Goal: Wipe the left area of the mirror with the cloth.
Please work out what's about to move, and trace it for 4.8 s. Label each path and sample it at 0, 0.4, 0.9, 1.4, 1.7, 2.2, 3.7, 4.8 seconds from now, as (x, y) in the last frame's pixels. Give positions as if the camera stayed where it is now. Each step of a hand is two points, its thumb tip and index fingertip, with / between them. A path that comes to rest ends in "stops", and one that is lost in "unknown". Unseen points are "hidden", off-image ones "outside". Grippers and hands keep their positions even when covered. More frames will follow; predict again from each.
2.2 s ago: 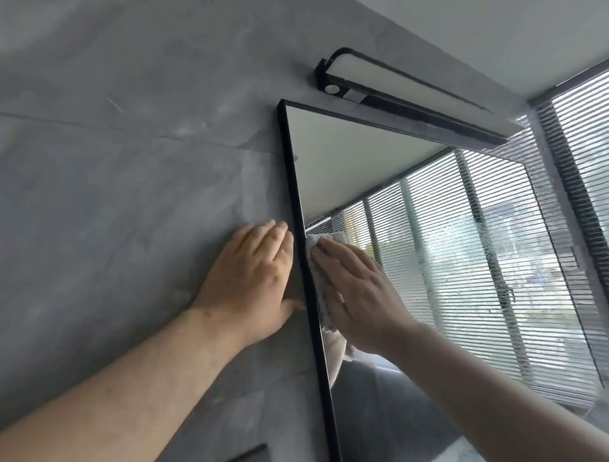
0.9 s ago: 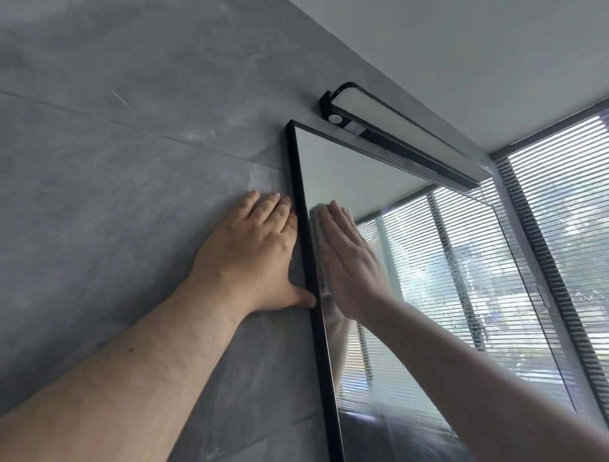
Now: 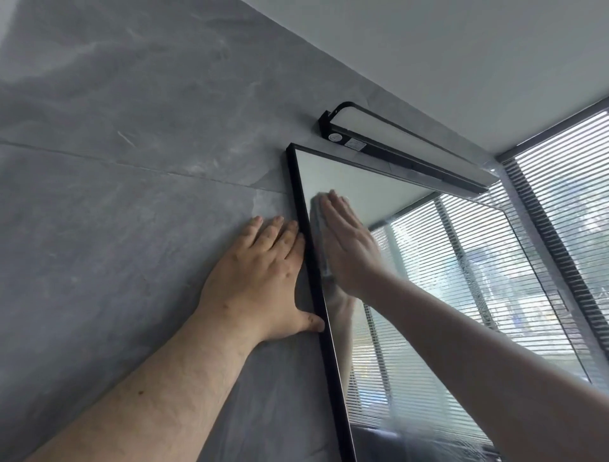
small grey patterned cloth: (322, 229) (355, 228) (368, 227) (319, 223) (308, 202) (358, 191) (384, 255) (346, 258)
left hand: (335, 313)/(307, 217) (338, 315)/(307, 218) (330, 277)/(305, 195) (328, 274)/(308, 193) (325, 275)/(306, 192) (326, 277)/(307, 195) (327, 276)/(304, 198) (325, 274)/(302, 196)
right hand: (323, 216)/(321, 189) (361, 214)/(361, 198) (371, 211)/(371, 196) (333, 227)/(306, 192) (321, 204)/(298, 170) (366, 186)/(360, 170) (385, 243)/(377, 229) (357, 265)/(338, 241)

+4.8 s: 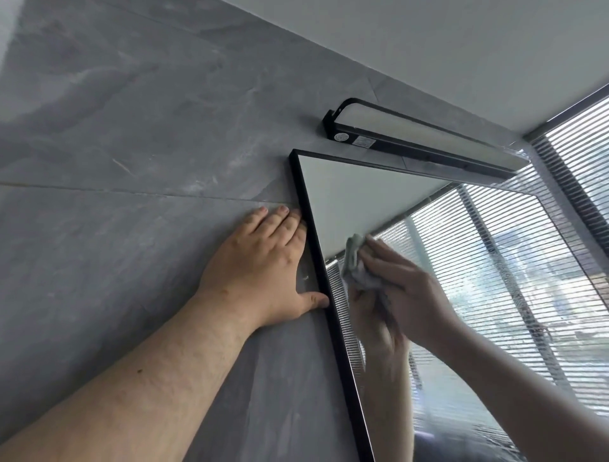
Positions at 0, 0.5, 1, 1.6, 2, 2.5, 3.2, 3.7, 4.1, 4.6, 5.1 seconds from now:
small grey patterned cloth: (360, 269) (343, 245) (330, 243) (348, 341) (352, 330) outside outside (488, 433) (442, 459) outside (429, 452)
left hand: (337, 290)/(307, 207) (337, 291)/(307, 206) (336, 291)/(308, 207) (334, 295)/(303, 214) (352, 361)/(317, 266) (378, 438)/(327, 303) (378, 446)/(324, 303) (379, 452)/(324, 307) (378, 455)/(323, 310) outside/(334, 333) outside/(334, 334)
right hand: (372, 275)/(350, 251) (355, 245)/(345, 237) (336, 252)/(327, 235) (353, 352)/(347, 341) (358, 349)/(352, 318) outside outside (486, 418)/(486, 414) outside outside (427, 454)/(425, 448)

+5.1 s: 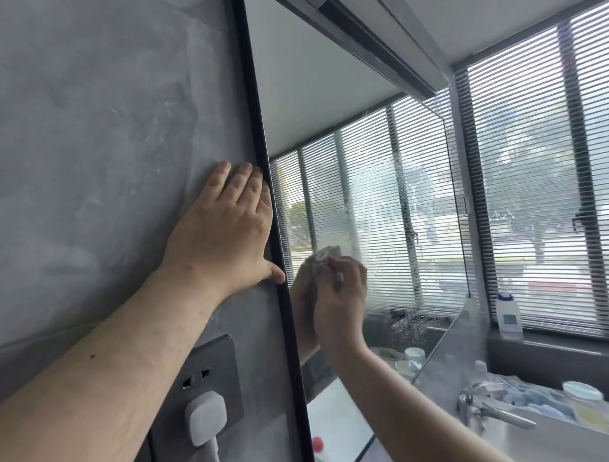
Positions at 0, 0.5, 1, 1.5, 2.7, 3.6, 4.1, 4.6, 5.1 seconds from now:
small grey patterned cloth: (324, 265) (309, 334) (378, 317) (319, 368) (337, 418) (397, 361) (329, 435) (330, 377) (310, 358)
left hand: (295, 275)/(264, 172) (298, 294)/(269, 202) (301, 295)/(268, 200) (294, 299)/(267, 214) (295, 310)/(270, 227) (293, 312)/(267, 233) (295, 311)/(269, 232) (297, 309)/(271, 229) (293, 304)/(270, 230)
right hand: (322, 266)/(321, 262) (310, 354)/(305, 342) (382, 318)/(381, 317) (315, 384)/(316, 372) (327, 446)/(339, 413) (392, 366)/(383, 359) outside/(331, 426) (311, 427)/(332, 367) (289, 405)/(301, 343)

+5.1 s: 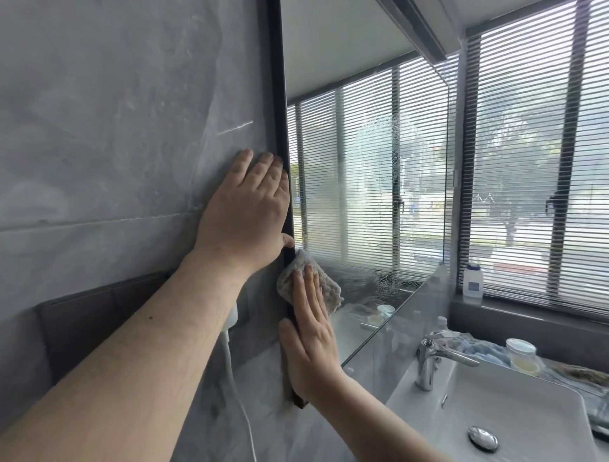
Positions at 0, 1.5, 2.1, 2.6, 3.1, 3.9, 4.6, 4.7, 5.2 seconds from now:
small grey patterned cloth: (306, 281) (324, 198) (313, 120) (346, 143) (341, 127) (288, 56) outside outside (348, 3)
left hand: (295, 234)/(281, 164) (285, 254)/(271, 191) (270, 85)/(253, 43) (268, 96)/(252, 45) (278, 81)/(253, 21) (289, 101)/outside (293, 100)/outside (292, 94)/(260, 22) (281, 78)/(241, 9)
right hand: (285, 316)/(299, 269) (335, 174)/(333, 175) (320, 111)/(316, 104) (351, 130)/(350, 117) (344, 123)/(349, 101) (293, 57)/(290, 34) outside outside outside

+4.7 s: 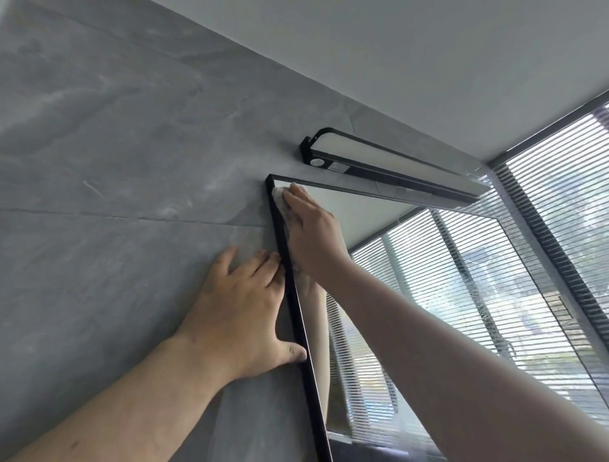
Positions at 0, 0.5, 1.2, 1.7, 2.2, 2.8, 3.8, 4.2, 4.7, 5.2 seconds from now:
small grey patterned cloth: (282, 204) (360, 218) (339, 207) (342, 248) (352, 312) (392, 252) (397, 222) (367, 216) (294, 211) (288, 203)
left hand: (313, 348)/(277, 273) (302, 326)/(262, 264) (299, 323)/(260, 265) (299, 323)/(260, 264) (299, 324)/(257, 265) (299, 325)/(257, 264) (298, 325)/(259, 266) (298, 324)/(259, 263) (299, 325)/(262, 264) (299, 325)/(267, 259)
right hand: (288, 206)/(282, 192) (362, 204)/(357, 197) (347, 198)/(340, 186) (344, 241)/(339, 226) (360, 299)/(342, 280) (396, 243)/(388, 232) (400, 208)/(393, 205) (372, 205)/(367, 196) (301, 203)/(292, 186) (293, 190)/(283, 168)

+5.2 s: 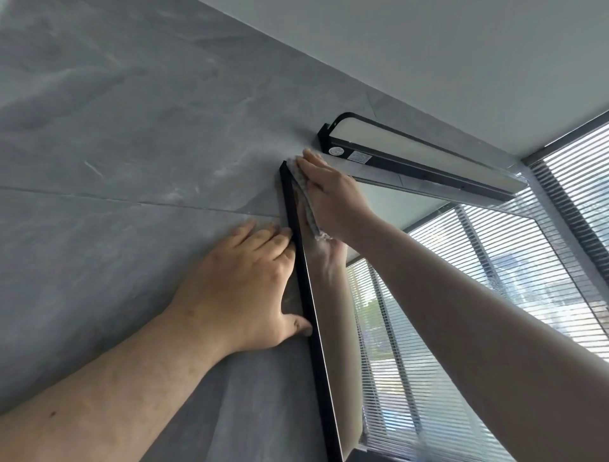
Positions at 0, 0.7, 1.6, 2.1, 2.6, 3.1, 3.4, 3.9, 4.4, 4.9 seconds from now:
small grey patterned cloth: (303, 193) (328, 298) (331, 303) (307, 211) (325, 284) (318, 272) (336, 347) (355, 317) (474, 365) (426, 302)
left hand: (312, 327)/(278, 253) (324, 319)/(303, 225) (323, 317)/(303, 224) (318, 330)/(295, 236) (319, 327)/(290, 244) (331, 355)/(305, 259) (328, 352)/(304, 258) (320, 368)/(283, 292) stops
right hand: (309, 179)/(298, 156) (344, 295)/(314, 244) (321, 319)/(310, 242) (300, 206)/(293, 156) (314, 297)/(305, 226) (312, 284)/(305, 217) (329, 364)/(319, 281) (356, 341)/(370, 283) (476, 356)/(493, 343) (437, 296)/(432, 281)

